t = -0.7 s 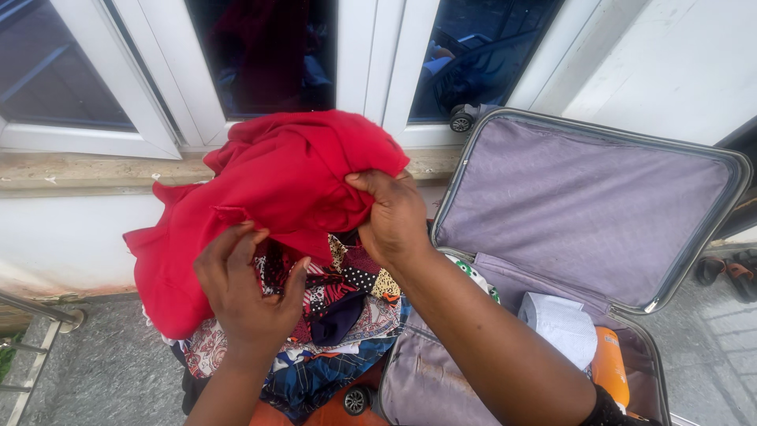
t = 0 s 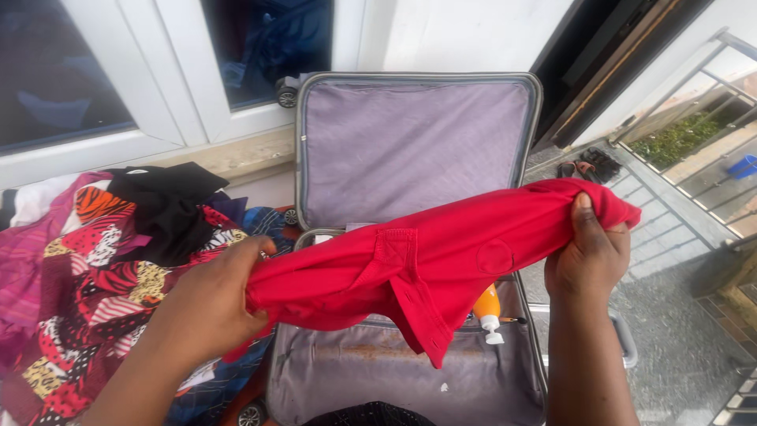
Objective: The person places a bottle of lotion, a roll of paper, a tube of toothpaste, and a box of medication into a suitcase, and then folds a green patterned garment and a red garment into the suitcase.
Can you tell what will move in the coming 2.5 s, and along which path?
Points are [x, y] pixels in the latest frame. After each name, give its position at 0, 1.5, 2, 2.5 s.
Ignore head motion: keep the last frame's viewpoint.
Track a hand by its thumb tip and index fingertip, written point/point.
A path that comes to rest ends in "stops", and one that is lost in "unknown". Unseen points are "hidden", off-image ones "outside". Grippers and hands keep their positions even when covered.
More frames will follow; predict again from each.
red garment: [432, 260] [440, 285] [459, 260] [477, 253]
left hand: [277, 317]/[270, 251] [323, 277]/[356, 271] [377, 219]/[377, 214] [359, 218]/[362, 213]
right hand: [585, 199]/[579, 193] [550, 259]/[497, 259] [573, 220]/[542, 215] [599, 221]/[586, 212]

